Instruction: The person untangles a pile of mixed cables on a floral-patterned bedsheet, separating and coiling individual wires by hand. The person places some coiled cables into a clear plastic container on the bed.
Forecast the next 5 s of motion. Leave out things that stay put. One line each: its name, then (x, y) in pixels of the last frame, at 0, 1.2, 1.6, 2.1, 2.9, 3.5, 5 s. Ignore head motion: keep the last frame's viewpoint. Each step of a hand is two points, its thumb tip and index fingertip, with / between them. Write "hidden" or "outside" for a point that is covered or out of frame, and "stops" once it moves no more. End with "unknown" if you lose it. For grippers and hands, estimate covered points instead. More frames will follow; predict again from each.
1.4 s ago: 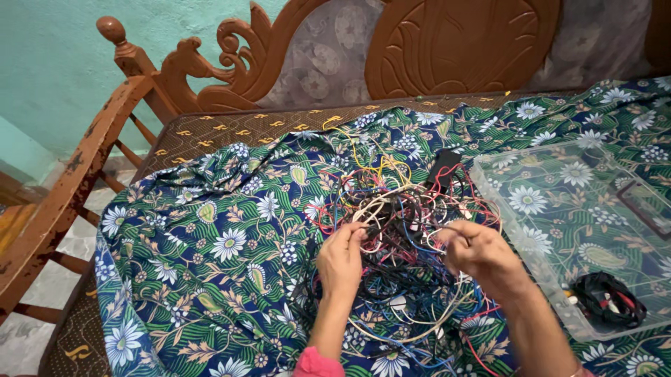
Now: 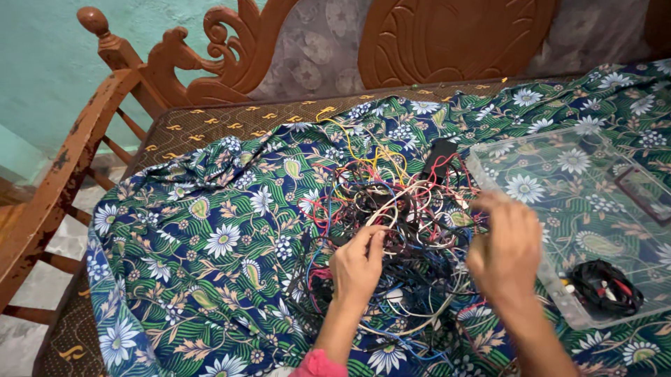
thin black cable: (419, 228) (423, 221) (411, 233) (398, 242) (526, 224) (408, 240) (416, 232)
left hand: (379, 230)/(380, 227) (326, 222)/(326, 216) (368, 231)/(366, 227) (377, 239)/(377, 228) (306, 223)/(313, 220) (320, 223)/(319, 225) (299, 225)/(310, 219)
right hand: (485, 240)/(476, 209) (530, 207)/(525, 198) (477, 260)/(451, 243) (406, 269)/(404, 254) (583, 205)/(576, 204) (519, 204)/(542, 186) (538, 197)/(538, 183)

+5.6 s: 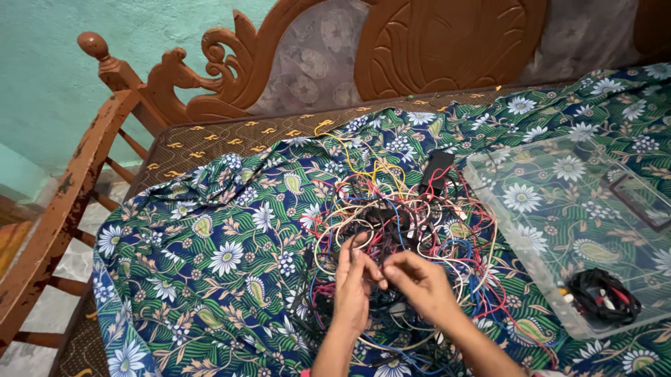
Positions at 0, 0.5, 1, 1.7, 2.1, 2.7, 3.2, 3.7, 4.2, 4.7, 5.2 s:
thin black cable: (382, 266) (368, 258) (399, 256) (492, 204) (397, 249) (377, 258) (394, 255) (514, 227) (389, 254) stops
left hand: (357, 251)/(365, 235) (300, 239)/(307, 226) (373, 260)/(374, 253) (272, 243)/(278, 239) (290, 244)/(295, 236) (305, 249)/(296, 242) (383, 262)/(387, 249) (256, 251)/(262, 244) (282, 244)/(284, 238) (256, 255)/(248, 240) (378, 259)/(377, 244)
right hand: (391, 269)/(387, 259) (418, 270)/(406, 256) (420, 269)/(411, 240) (529, 220)/(532, 201) (448, 239)/(459, 220) (397, 257)/(397, 242) (403, 266)/(400, 250) (597, 220)/(587, 221) (521, 219)/(535, 199) (398, 267)/(394, 256) (400, 270)/(394, 258)

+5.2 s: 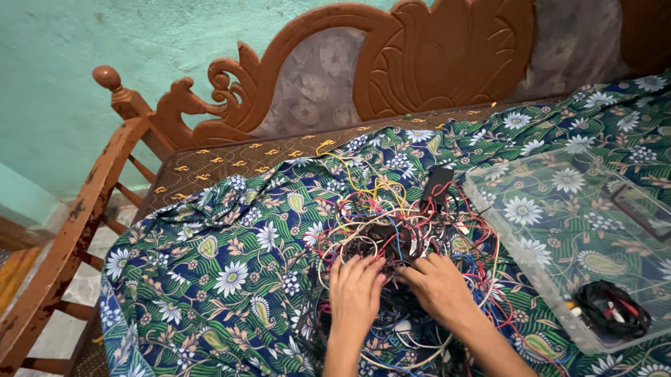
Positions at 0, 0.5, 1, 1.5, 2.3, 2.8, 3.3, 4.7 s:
thin black cable: (392, 268) (433, 247) (396, 267) (391, 262) (455, 290) (403, 291) (394, 275) (396, 261)
left hand: (383, 271)/(381, 256) (275, 259)/(281, 255) (348, 266)/(355, 260) (311, 262)/(312, 257) (445, 327)/(443, 316) (371, 271)/(394, 266) (370, 266)/(373, 262) (353, 262)/(353, 258)
right hand: (405, 282)/(399, 270) (538, 220)/(536, 213) (418, 275)/(425, 236) (457, 245)/(444, 258) (529, 216)/(513, 208) (407, 307)/(430, 314) (407, 282)/(408, 278) (432, 256)/(438, 257)

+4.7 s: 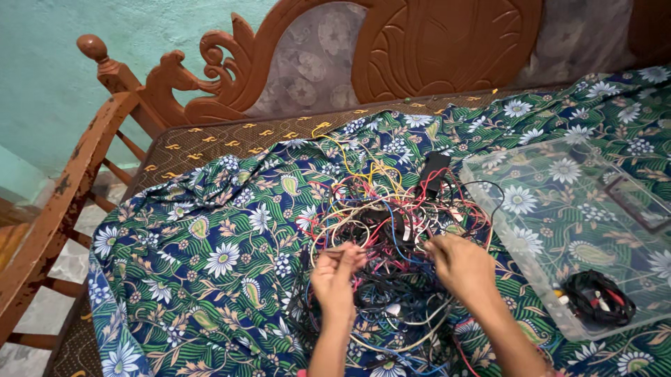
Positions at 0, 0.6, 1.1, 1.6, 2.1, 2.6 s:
thin black cable: (390, 249) (371, 248) (368, 243) (385, 255) (375, 258) (367, 254)
left hand: (347, 248)/(347, 245) (296, 242)/(298, 241) (250, 241)/(251, 241) (363, 252)/(375, 241) (349, 247)/(360, 244) (292, 241)/(302, 236)
right hand: (426, 245)/(432, 246) (423, 252)/(421, 251) (453, 246)/(449, 252) (390, 260)/(390, 255) (392, 272)/(394, 274) (422, 258)/(424, 272)

